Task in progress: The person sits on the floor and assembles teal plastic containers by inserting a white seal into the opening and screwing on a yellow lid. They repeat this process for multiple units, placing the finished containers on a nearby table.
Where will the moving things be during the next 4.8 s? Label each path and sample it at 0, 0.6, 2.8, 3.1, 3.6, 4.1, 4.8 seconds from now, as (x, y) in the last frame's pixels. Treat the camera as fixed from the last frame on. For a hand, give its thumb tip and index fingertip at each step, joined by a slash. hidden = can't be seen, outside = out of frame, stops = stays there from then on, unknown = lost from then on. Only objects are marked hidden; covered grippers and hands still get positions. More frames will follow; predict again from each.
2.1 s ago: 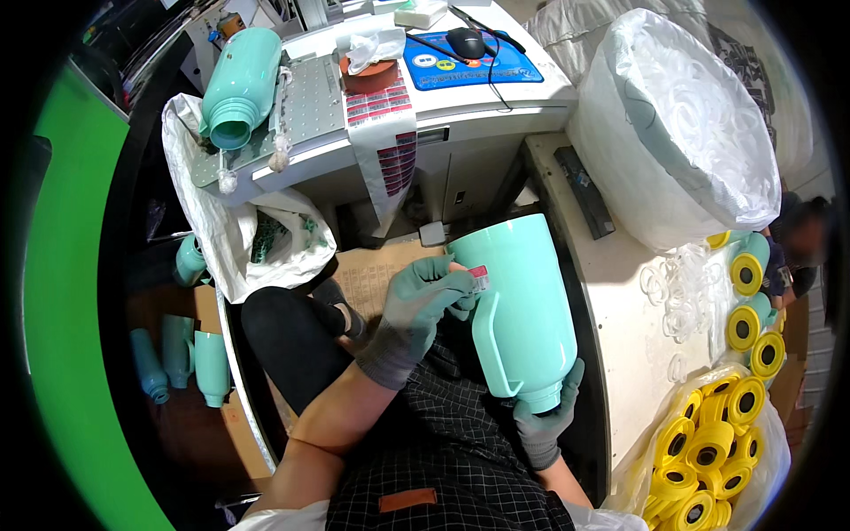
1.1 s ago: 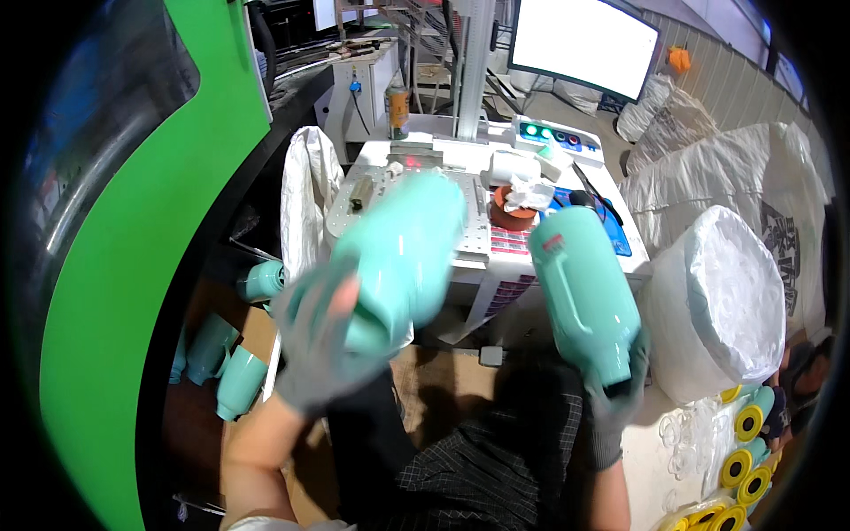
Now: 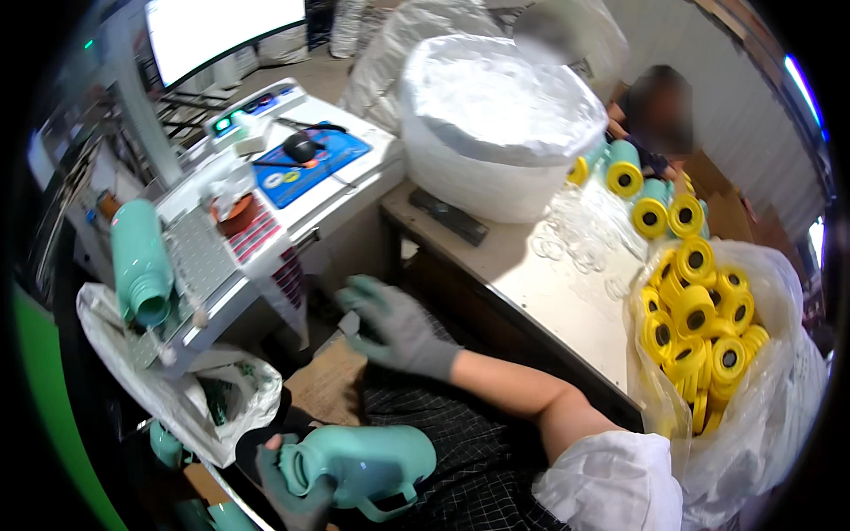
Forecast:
teal plastic container with handle: (361, 465) (384, 444) (622, 190) (614, 187) stops
teal plastic container with handle: (232, 519) (232, 519) (232, 519) (232, 519) outside (185, 481) (386, 444)
yellow lid with black center: hidden (658, 321) (597, 240) (599, 202) stops
left hand: (322, 479)/(271, 437) (313, 433)/(283, 394) (419, 432)/(371, 394) (265, 455)/(232, 459) outside (250, 526)/outside (472, 422)/(449, 363)
right hand: (350, 339)/(346, 291) (643, 328)/(644, 313) (616, 249)/(616, 242) (503, 287)/(488, 278) (414, 342)/(400, 345) (341, 424)/(318, 399) (476, 419)/(459, 402)

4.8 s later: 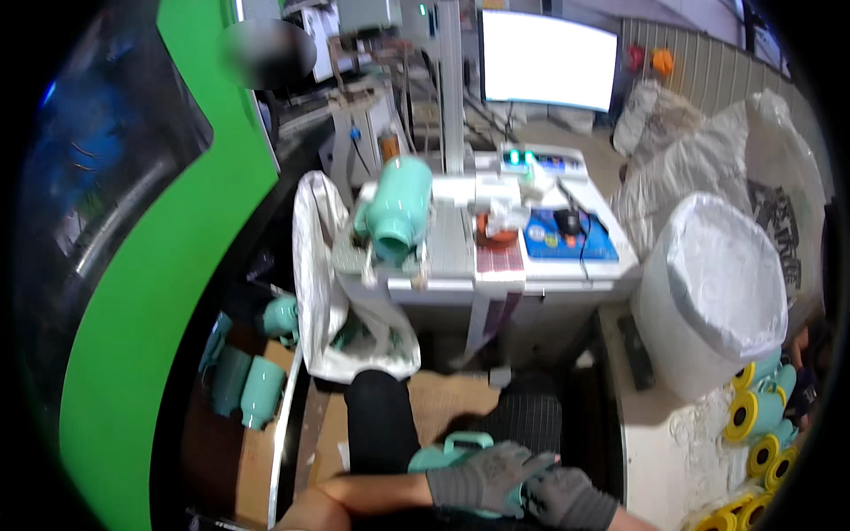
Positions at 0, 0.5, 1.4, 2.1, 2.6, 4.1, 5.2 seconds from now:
teal plastic container with handle: (458, 467) (455, 460) (509, 453) (500, 469) (498, 460) (480, 470) (572, 437)
left hand: (523, 505)/(554, 454) (486, 485)/(489, 432) (476, 491)/(492, 444) (481, 483)/(507, 446) (500, 486)/(528, 438) (487, 453)/(491, 440) (486, 306)/(471, 276)
right hand: (526, 506)/(528, 487) (624, 462)/(629, 440) (543, 494)/(567, 438) (676, 417)/(679, 415) (520, 462)/(529, 448) (453, 483)/(477, 464) (548, 506)/(614, 473)

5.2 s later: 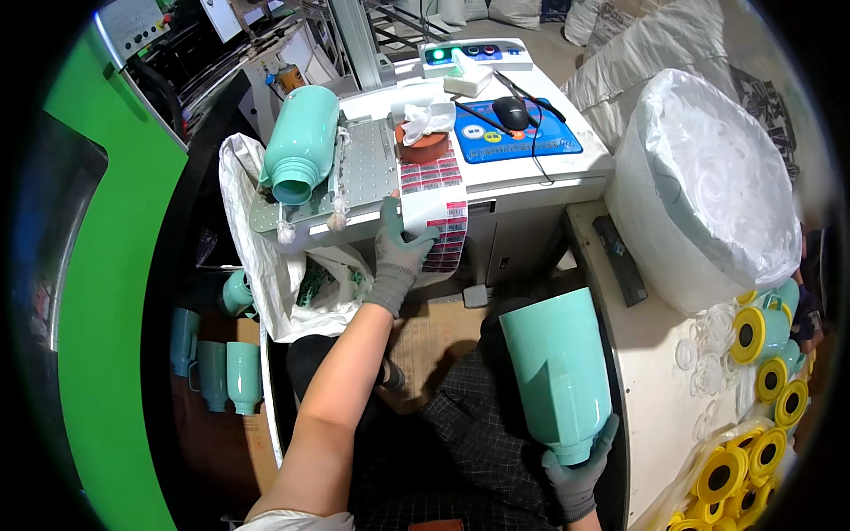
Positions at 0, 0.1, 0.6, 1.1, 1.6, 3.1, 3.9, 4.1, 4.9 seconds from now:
teal plastic container with handle: (301, 142) (301, 142) (301, 142) (301, 142) (301, 142) (389, 428) (414, 417) (403, 377) (454, 396)
teal plastic container with handle: (559, 372) (553, 372) (563, 362) (550, 365) (570, 364) (293, 143) (316, 141) stops
yellow lid with black center: hidden hidden hidden hidden hidden hidden (734, 495) (710, 465) (547, 389)
small red barcode sticker: hidden hidden hidden hidden hidden hidden hidden (436, 428) (472, 385)
small red barcode sticker: hidden hidden (428, 256) (521, 336) (564, 322) hidden hidden hidden hidden
left hand: (430, 226)/(405, 195) (430, 224)/(415, 200) (422, 264)/(416, 255) (505, 335)/(510, 325) (378, 289)/(346, 255) (357, 412)/(341, 350) (389, 385)/(393, 337) (333, 334)/(341, 309) (375, 384)/(390, 373)
right hand: (543, 453)/(613, 409) (540, 451)/(609, 408) (543, 445)/(610, 409) (529, 444)/(588, 420) (557, 448)/(622, 404) (292, 239)/(279, 207) (745, 488)/(753, 485) (720, 445)/(730, 435) (531, 431)/(557, 380)

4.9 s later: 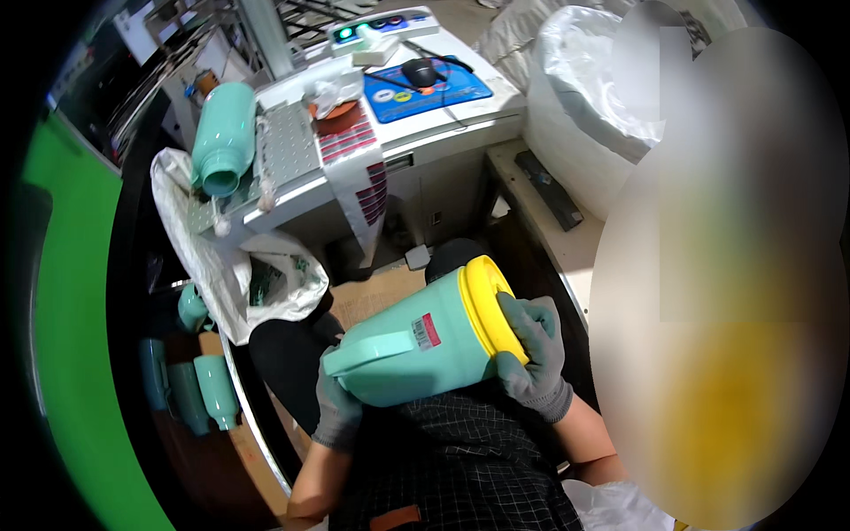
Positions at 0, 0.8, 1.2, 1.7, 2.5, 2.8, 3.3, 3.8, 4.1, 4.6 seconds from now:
teal plastic container with handle: (409, 345) (430, 338) (514, 343) (759, 221) (745, 207) (740, 203) stops
teal plastic container with handle: (216, 390) (216, 390) (216, 390) (215, 378) (214, 361) (205, 357) (179, 344) (441, 402) (431, 406) (363, 404)
yellow lid with black center: (494, 312) (527, 314) (590, 312) (722, 257) (719, 213) (717, 196) stops
small red barcode sticker: (425, 332) (456, 341) (579, 358) hidden hidden hidden hidden hidden hidden hidden
teal cross-shaped plastic piece: hidden hidden hidden hidden hidden hidden hidden (428, 380) (468, 369) (559, 340)
left hand: (336, 356)/(347, 344) (312, 348)/(311, 323) (457, 368)/(424, 315) (436, 356)/(439, 302) (227, 379)/(221, 383) (208, 372)/(200, 373) (199, 387)/(174, 373) (448, 409)/(434, 330) (456, 418)/(489, 352) (421, 435)/(432, 365)
right hand: (490, 358)/(503, 302) (537, 346)/(539, 305) (605, 322)/(570, 301) (739, 267)/(732, 243) (526, 318)/(521, 307) (449, 336)/(449, 319) (400, 350)/(398, 329) (470, 390)/(467, 367) (460, 407)/(444, 393) (522, 322)/(509, 311)

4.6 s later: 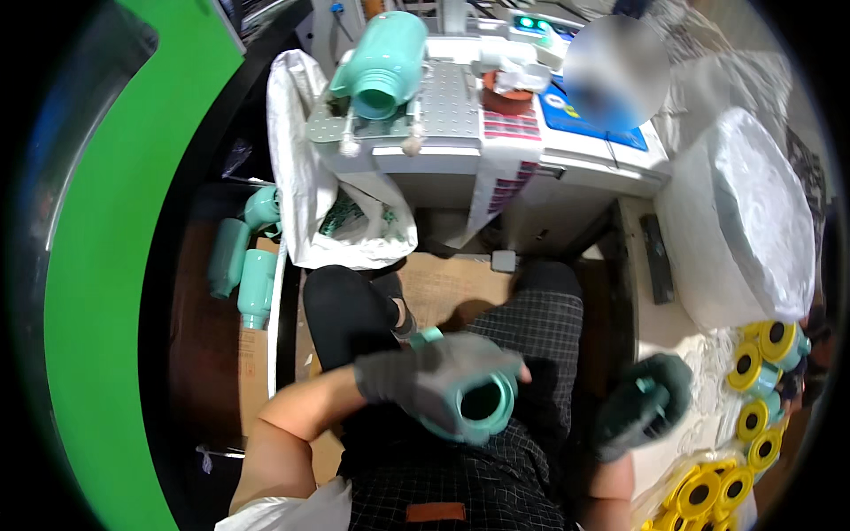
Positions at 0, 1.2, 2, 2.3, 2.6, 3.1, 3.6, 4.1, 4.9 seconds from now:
teal plastic container with handle: (467, 392) (557, 411) (527, 410) (534, 403) (546, 398) (491, 386) (502, 393) (528, 415) (600, 333)
white seal ring: hidden (697, 372) (491, 348) (490, 345) hidden hidden hidden hidden hidden
left hand: (481, 436)/(525, 375) (492, 403)/(531, 352) (490, 393)/(491, 370) (477, 397)/(471, 368) (496, 368)/(510, 342) (482, 354)/(488, 346) (512, 353)/(523, 345) (517, 426)/(527, 368) (509, 189)/(486, 148)
right hand: (630, 370)/(619, 355) (691, 372)/(694, 372) (471, 396)/(485, 367) (459, 399)/(480, 377) (469, 394)/(490, 373) (474, 402)/(488, 380) (466, 399)/(497, 396) (547, 462)/(584, 408) (575, 417)/(635, 384)

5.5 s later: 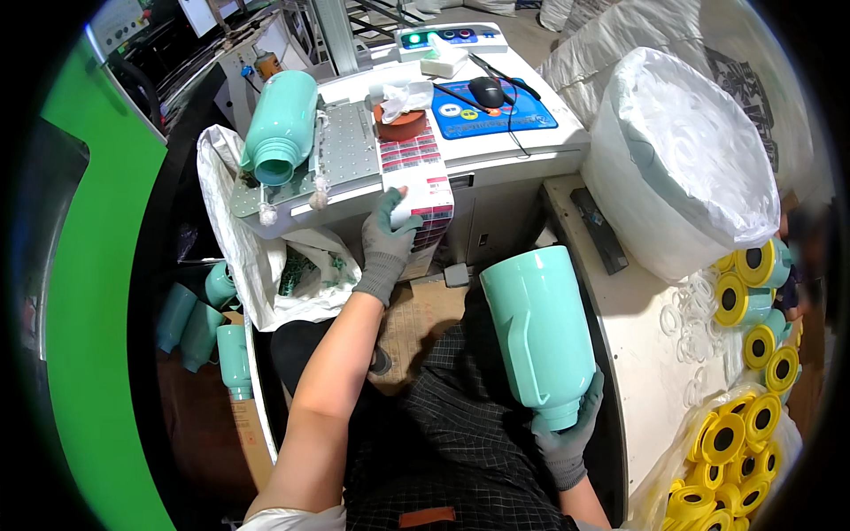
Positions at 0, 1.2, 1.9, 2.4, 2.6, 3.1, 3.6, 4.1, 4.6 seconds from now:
teal plastic container with handle: (280, 126) (280, 126) (263, 292) (379, 410) (396, 415) (391, 398) (370, 357) (434, 358) (444, 367)
teal plastic container with handle: (541, 333) (529, 337) (458, 152) (277, 117) (297, 117) (290, 124) stops
yellow lid with black center: (722, 441) (722, 441) (722, 441) (722, 441) (722, 441) (722, 441) (725, 432) (546, 332) (548, 352)
small red barcode sticker: hidden hidden hidden hidden hidden hidden (420, 397) (449, 341) (469, 351)
small red barcode sticker: hidden (495, 301) (395, 117) hidden hidden hidden hidden hidden hidden
left hand: (412, 215)/(404, 195) (461, 312)/(443, 301) (287, 337)/(225, 284) (397, 415)/(371, 361) (394, 415)/(371, 360) (362, 376)/(348, 326) (316, 319)/(330, 301) (361, 357)/(374, 337) (362, 363)/(364, 334)
right hand: (534, 417)/(595, 370) (520, 422)/(587, 376) (486, 229)/(524, 161) (283, 179)/(266, 133) (281, 190)/(282, 154) (708, 387)/(732, 382) (739, 428)/(737, 429) (530, 377)/(564, 322) (544, 395)/(559, 345)

